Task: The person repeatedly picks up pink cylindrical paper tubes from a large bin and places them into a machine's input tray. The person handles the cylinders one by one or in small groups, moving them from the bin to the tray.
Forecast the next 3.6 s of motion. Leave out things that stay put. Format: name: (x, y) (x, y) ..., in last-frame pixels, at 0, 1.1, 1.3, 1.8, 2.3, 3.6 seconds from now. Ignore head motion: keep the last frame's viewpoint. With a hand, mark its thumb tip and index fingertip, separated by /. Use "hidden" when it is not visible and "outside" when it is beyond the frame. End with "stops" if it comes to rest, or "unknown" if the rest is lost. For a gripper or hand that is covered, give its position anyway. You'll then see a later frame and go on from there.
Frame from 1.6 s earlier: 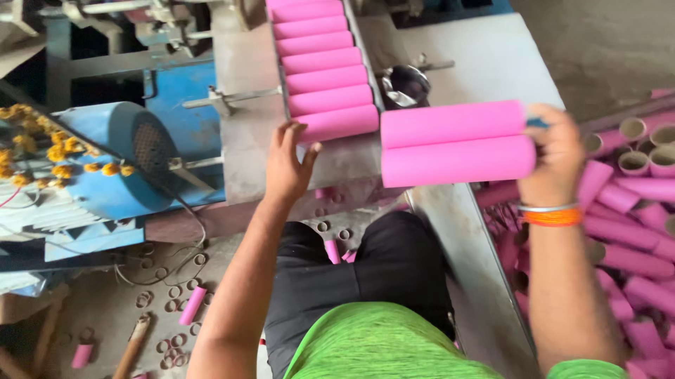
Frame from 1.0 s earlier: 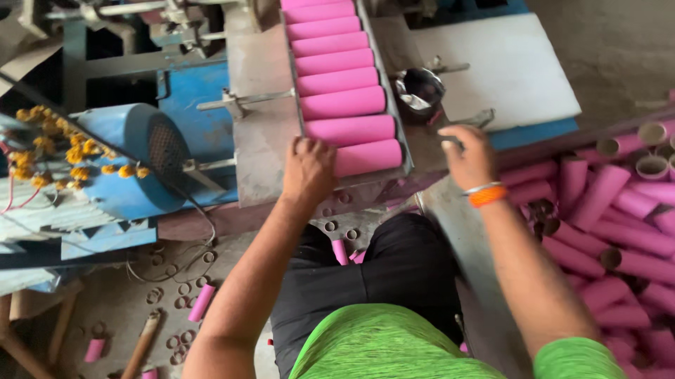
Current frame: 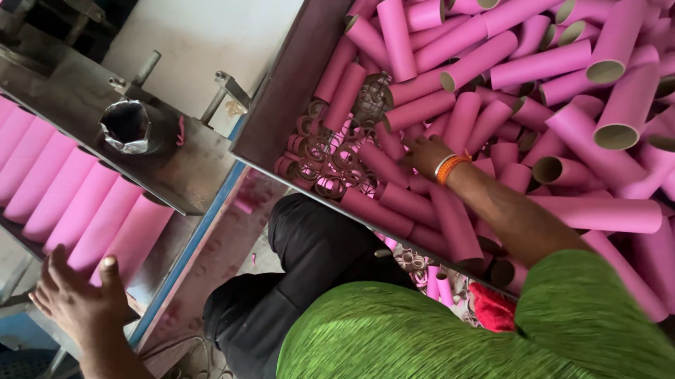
pair of pink paper tubes: (121, 234) (47, 243) stops
pair of pink paper tubes: hidden (204, 183) (193, 192) (134, 249) (105, 239) (52, 211)
left hand: (109, 256)/(62, 252) (136, 279)/(119, 276) (146, 293)/(119, 286) (178, 272)/(110, 237) (136, 270)/(87, 258) (99, 276)/(78, 285)
right hand: (407, 165)/(403, 156) (228, 142)/(216, 135) (214, 151)/(204, 147) (192, 175)/(169, 171) (401, 118)/(401, 107) (380, 117)/(375, 111)

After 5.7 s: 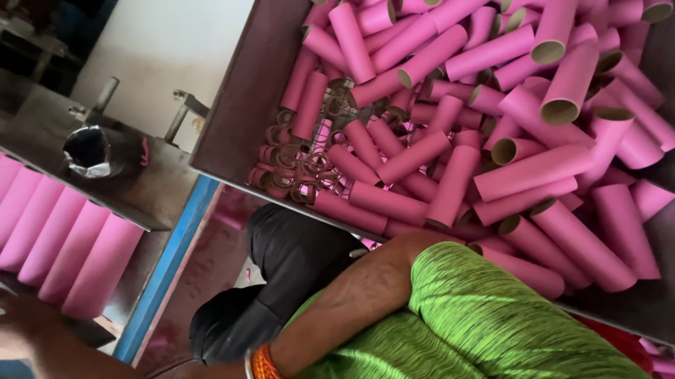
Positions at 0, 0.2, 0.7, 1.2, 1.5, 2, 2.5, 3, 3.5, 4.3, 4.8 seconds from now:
pair of pink paper tubes: (90, 260) (90, 260) (57, 249) (55, 250) (19, 230) stops
pair of pink paper tubes: hidden hidden hidden (378, 142) (374, 147) (152, 179) (110, 244) (85, 259) (55, 239) (55, 235) (0, 219)
pair of pink paper tubes: hidden hidden hidden hidden hidden hidden hidden hidden hidden (405, 139) (381, 122)
left hand: (41, 284)/(15, 299) (44, 290)/(16, 300) (54, 309)/(39, 309) (59, 297)/(37, 301) (57, 296)/(29, 301) (90, 286)/(36, 289) (130, 280)/(87, 277) (78, 289)/(28, 295) (64, 296)/(29, 299) (59, 295)/(28, 298) (70, 289)/(24, 301)
right hand: outside (252, 366)/(239, 370) (359, 136)/(344, 121) (373, 137)/(366, 126) (374, 119)/(374, 112) (135, 153)/(111, 133) (197, 127)/(196, 115) (371, 128)/(368, 100) (394, 131)/(394, 108) (410, 114)/(427, 78) (387, 83)/(383, 76)

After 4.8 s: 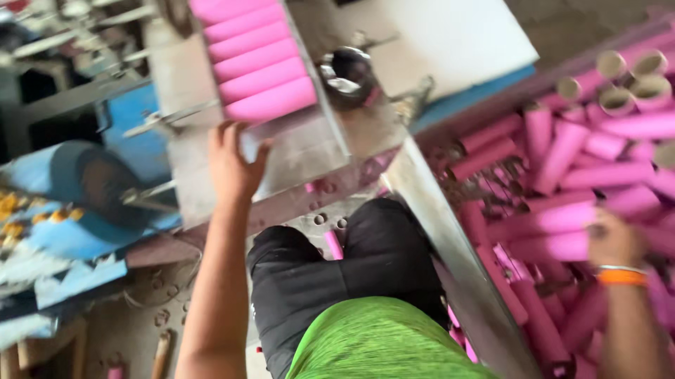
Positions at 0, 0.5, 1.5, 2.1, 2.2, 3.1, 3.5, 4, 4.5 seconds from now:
pair of pink paper tubes: (546, 233) (324, 122) (268, 93) (275, 92) (276, 92) (261, 60) stops
pink paper tube: hidden hidden hidden (568, 249) (545, 220) hidden hidden hidden hidden
pair of pink paper tubes: hidden hidden hidden hidden hidden (496, 201) (518, 108) (303, 136) (275, 104)
left hand: (267, 142)/(244, 125) (303, 163)/(280, 128) (256, 139)/(237, 118) (255, 134)/(242, 117) (255, 134)/(244, 117) (263, 136)/(245, 118) (271, 141)/(247, 124) (291, 170)/(277, 144) (263, 139)/(241, 108)
right hand: (591, 214)/(592, 206) (354, 100)/(355, 81) (495, 270)/(492, 236) (602, 242)/(606, 230) (579, 244)/(577, 230) (513, 195)/(515, 185) (580, 112)/(588, 107) (352, 122)/(345, 112) (536, 191)/(540, 185)

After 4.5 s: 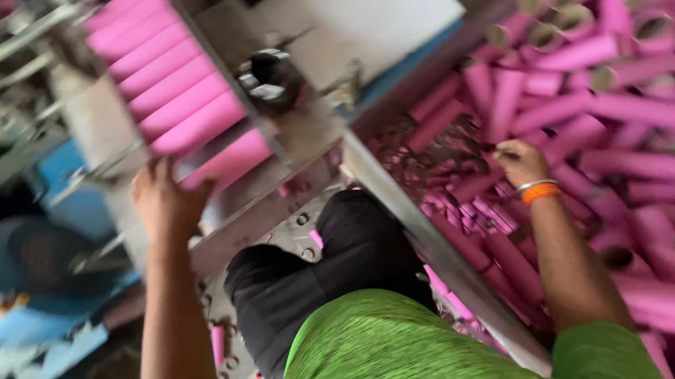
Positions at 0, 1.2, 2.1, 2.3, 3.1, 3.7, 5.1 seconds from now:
pair of pink paper tubes: (212, 143) (204, 128) (178, 102) stops
pair of pink paper tubes: hidden (414, 163) (253, 143) (246, 153) (194, 136) (201, 146) (168, 87)
pair of pink paper tubes: hidden hidden hidden hidden (488, 100) (495, 67) (219, 152)
left hand: (210, 181)/(176, 158) (203, 168)/(175, 160) (231, 187)/(185, 154) (247, 192)/(210, 156) (201, 176)/(169, 160) (205, 181)/(173, 162) (220, 189)/(190, 166)
right hand: (495, 155)/(498, 148) (442, 144)/(447, 136) (267, 111)/(262, 93) (263, 128)/(266, 117) (487, 113)/(504, 82) (476, 79)/(471, 67) (394, 134)/(398, 127)

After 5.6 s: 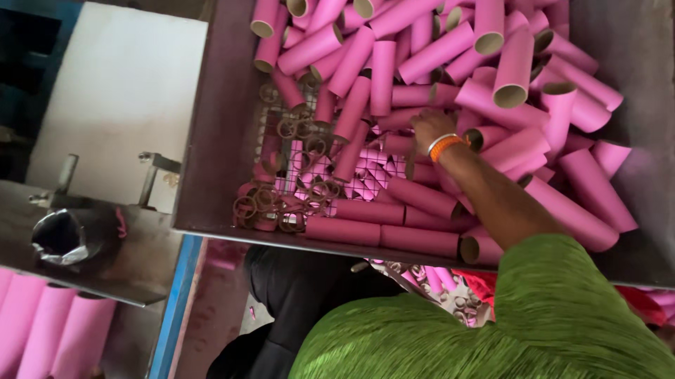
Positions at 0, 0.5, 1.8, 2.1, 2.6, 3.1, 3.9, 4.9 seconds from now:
pair of pink paper tubes: (65, 335) hidden outside stops
pair of pink paper tubes: hidden hidden hidden (376, 139) (85, 297) (85, 304) (48, 322) outside
pair of pink paper tubes: hidden hidden hidden hidden hidden hidden (332, 142) (126, 209)
right hand: (416, 137)/(412, 129) (400, 155)/(398, 152) (382, 156)/(378, 153) (358, 127)/(346, 120) (82, 257)/(91, 244) (223, 151)/(224, 134) (307, 184)/(304, 180) (134, 174)/(140, 171)

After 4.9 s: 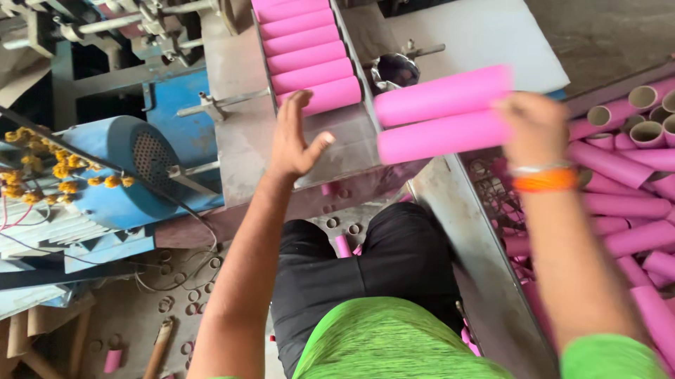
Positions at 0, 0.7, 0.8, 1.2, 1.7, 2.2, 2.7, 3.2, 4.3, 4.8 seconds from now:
pair of pink paper tubes: (443, 114) (335, 118) (334, 116) (335, 97) (328, 99) (326, 78) stops
pair of pink paper tubes: hidden hidden (508, 186) (508, 198) (501, 179) (567, 141) (343, 134) (323, 123) (327, 104) (333, 107)
pair of pink paper tubes: hidden hidden hidden hidden hidden hidden hidden (486, 204) (482, 212) (569, 212)
left hand: (340, 136)/(312, 94) (330, 153)/(320, 114) (330, 151)/(321, 109) (326, 129)/(310, 102) (320, 129)/(309, 101) (342, 134)/(312, 94) (340, 170)/(333, 138) (319, 149)/(308, 110) (323, 134)/(307, 110) (334, 134)/(315, 112)
right hand: (501, 112)/(502, 113) (533, 176)/(532, 176) (545, 204)/(546, 203) (509, 223)/(524, 212) (528, 197)/(543, 194) (625, 137)/(651, 114) (383, 112)/(384, 103) (540, 220)/(544, 217) (484, 186)/(478, 185) (600, 211)/(602, 205)

